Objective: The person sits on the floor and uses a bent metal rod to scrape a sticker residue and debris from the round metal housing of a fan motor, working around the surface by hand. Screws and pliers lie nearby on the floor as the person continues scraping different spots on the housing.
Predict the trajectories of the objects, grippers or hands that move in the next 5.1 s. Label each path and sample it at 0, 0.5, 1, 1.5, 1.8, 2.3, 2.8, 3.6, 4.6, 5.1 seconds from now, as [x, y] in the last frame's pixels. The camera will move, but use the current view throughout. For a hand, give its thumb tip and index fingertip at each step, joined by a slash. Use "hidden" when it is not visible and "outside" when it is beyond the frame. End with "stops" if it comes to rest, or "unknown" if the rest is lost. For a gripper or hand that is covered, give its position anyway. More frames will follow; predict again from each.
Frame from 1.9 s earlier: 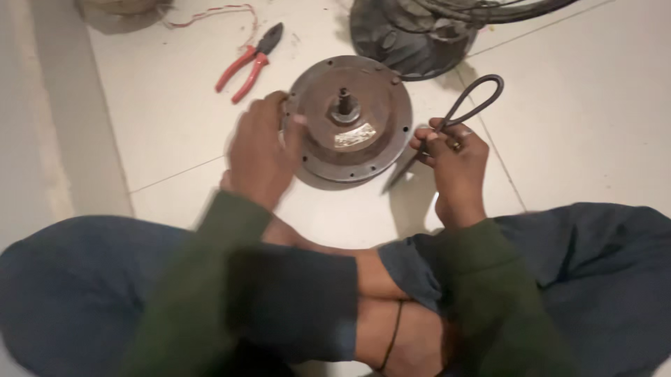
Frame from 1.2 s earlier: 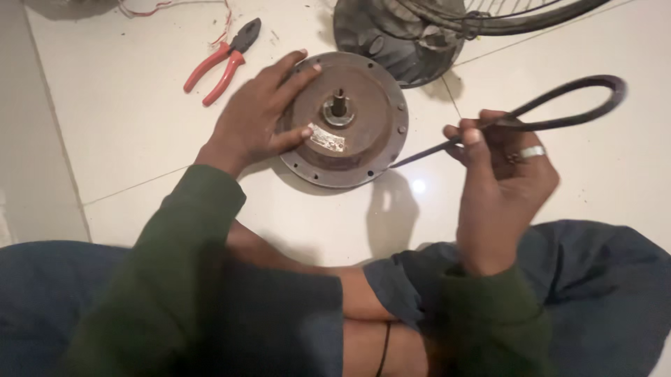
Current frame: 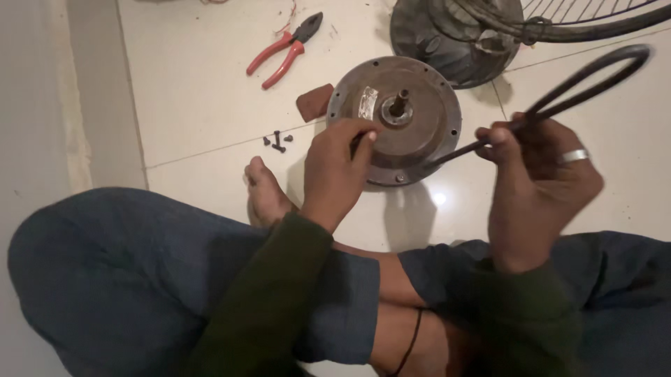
metal rod with looped handle: [529, 119] [473, 127] [460, 136] [442, 143] [455, 128] [453, 143] [448, 122] [458, 140] [451, 134] [457, 132]
left hand: [373, 133]/[376, 128] [391, 164]/[398, 153] [391, 177]/[394, 160] [393, 174]/[412, 160] [389, 179]/[406, 158] [401, 176]/[408, 160] [412, 178]/[400, 163] [407, 179]/[400, 164] [391, 177]/[405, 155] [397, 175]/[402, 165]
right hand: [500, 126]/[513, 116] [453, 138]/[462, 126] [442, 145]/[446, 136] [426, 151]/[429, 138] [431, 139]/[431, 122] [426, 142]/[426, 137] [419, 142]/[432, 133] [429, 142]/[436, 134] [439, 145]/[438, 133] [447, 145]/[444, 134]

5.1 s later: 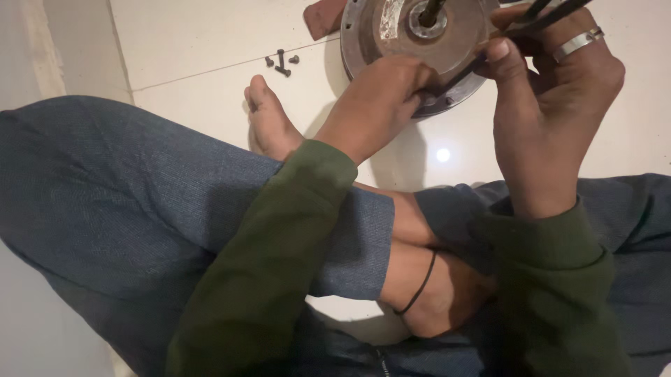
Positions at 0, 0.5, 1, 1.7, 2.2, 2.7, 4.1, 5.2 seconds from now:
metal rod with looped handle: [514, 29] [510, 27] [509, 30] [515, 30] [509, 35] [513, 27] [547, 10] [536, 23]
left hand: [421, 102]/[429, 89] [417, 100]/[436, 77] [425, 99]/[437, 82] [432, 102]/[428, 84] [413, 93]/[441, 77] [415, 97]/[437, 81] [428, 95]/[444, 79] [417, 95]/[441, 84]
right hand: [498, 48]/[497, 32] [486, 40]/[496, 29] [505, 48]/[501, 33] [470, 47]/[503, 10] [491, 42]/outside [490, 44]/[502, 24] [507, 42]/[541, 10] [502, 54]/[530, 16]

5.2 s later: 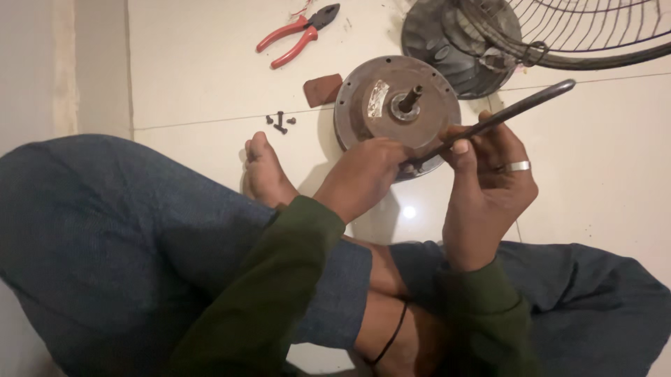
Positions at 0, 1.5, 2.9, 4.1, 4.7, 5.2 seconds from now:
metal rod with looped handle: [488, 124] [473, 130] [494, 163] [483, 160] stops
left hand: [394, 165]/[413, 157] [392, 171]/[403, 163] [406, 181]/[401, 175] [409, 180]/[407, 174] [414, 181]/[409, 159] [419, 178]/[398, 166]
right hand: [463, 142]/[483, 118] [448, 141]/[450, 121] [504, 162]/[500, 154] [490, 161]/[488, 154] stops

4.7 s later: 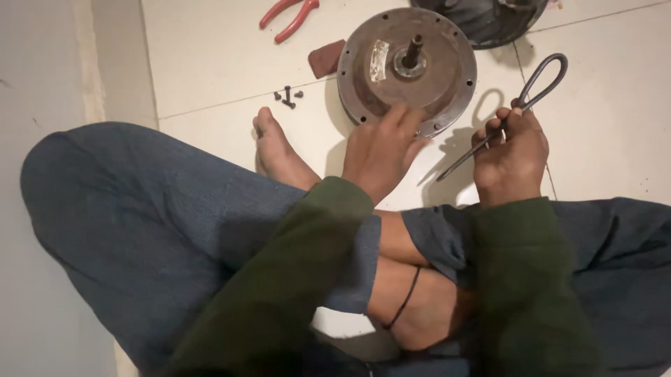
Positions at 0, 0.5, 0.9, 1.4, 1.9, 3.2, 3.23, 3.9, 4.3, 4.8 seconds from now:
metal rod with looped handle: [511, 115] [509, 116] [507, 114] [501, 116] [493, 113] [532, 62] [532, 61] [518, 59] [497, 59] [491, 70]
small metal screw: hidden hidden hidden [316, 75] hidden [295, 93] stops
left hand: [427, 141]/[420, 117] [433, 137]/[409, 127] [436, 138]/[410, 123] [304, 74]/[304, 69] [303, 60]/[296, 58] [433, 126]/[436, 122] [433, 126]/[437, 121] [433, 125]/[440, 116] [429, 121]/[456, 106] [424, 120]/[450, 106]
right hand: [518, 113]/[515, 105] [517, 113]/[515, 107] [514, 113]/[512, 106] [508, 113]/[506, 110] [501, 107]/[496, 101] [505, 67]/[553, 36] [503, 67]/[547, 36] [483, 68]/[486, 68] [471, 74]/[473, 61] [474, 75]/[479, 63]

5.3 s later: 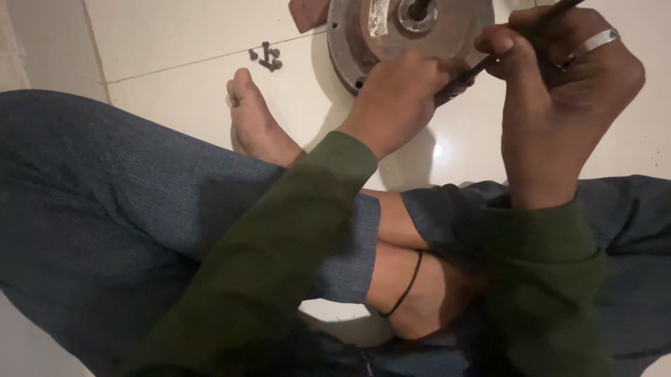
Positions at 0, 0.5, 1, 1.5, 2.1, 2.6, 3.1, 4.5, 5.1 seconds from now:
round metal fan motor housing: [410, 28] [412, 27] [412, 27] [411, 27] [410, 28] [408, 28] [407, 29] [403, 40] [409, 36]
metal rod with looped handle: [521, 34] [522, 29] [459, 25] [519, 32] [533, 23] [540, 21] [542, 23] [479, 66] [473, 58]
left hand: [448, 82]/[463, 81] [444, 83]/[452, 81] [453, 89]/[450, 76] [429, 84]/[442, 84] [435, 84]/[444, 83] [438, 88]/[442, 90] [439, 89]/[454, 75] [465, 87]/[450, 77] [447, 81]/[452, 57]
right hand: [512, 35]/[512, 32] [502, 42]/[501, 43] [452, 46]/[455, 32] [504, 47]/[512, 47] [508, 46]/[515, 39] [501, 35]/[517, 31] [495, 37]/[509, 58] [501, 64]/[511, 65] [505, 52]/[506, 56]

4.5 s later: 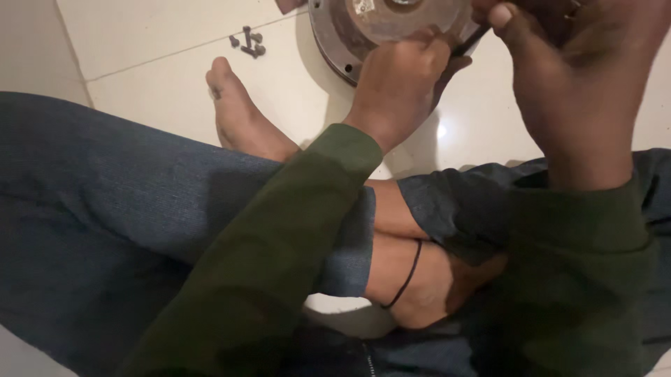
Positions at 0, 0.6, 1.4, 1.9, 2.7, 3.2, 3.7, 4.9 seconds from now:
round metal fan motor housing: [396, 15] [400, 11] [394, 25] [395, 15] [388, 32] [386, 31] [386, 32] [370, 41]
left hand: [464, 61]/[448, 52] [444, 55]/[448, 29] [470, 52]/[463, 40] [479, 46]/[456, 31] [446, 39]/[477, 20] [455, 38]/[473, 28] [458, 38]/[475, 26] [475, 49]/[476, 26]
right hand: [502, 33]/[513, 32] [506, 19]/[508, 23] [505, 37]/[500, 35] [500, 9]/[511, 17] [524, 27]/[508, 19] [525, 22]/[505, 13] [524, 26]/[505, 19] [522, 36]/[507, 28]

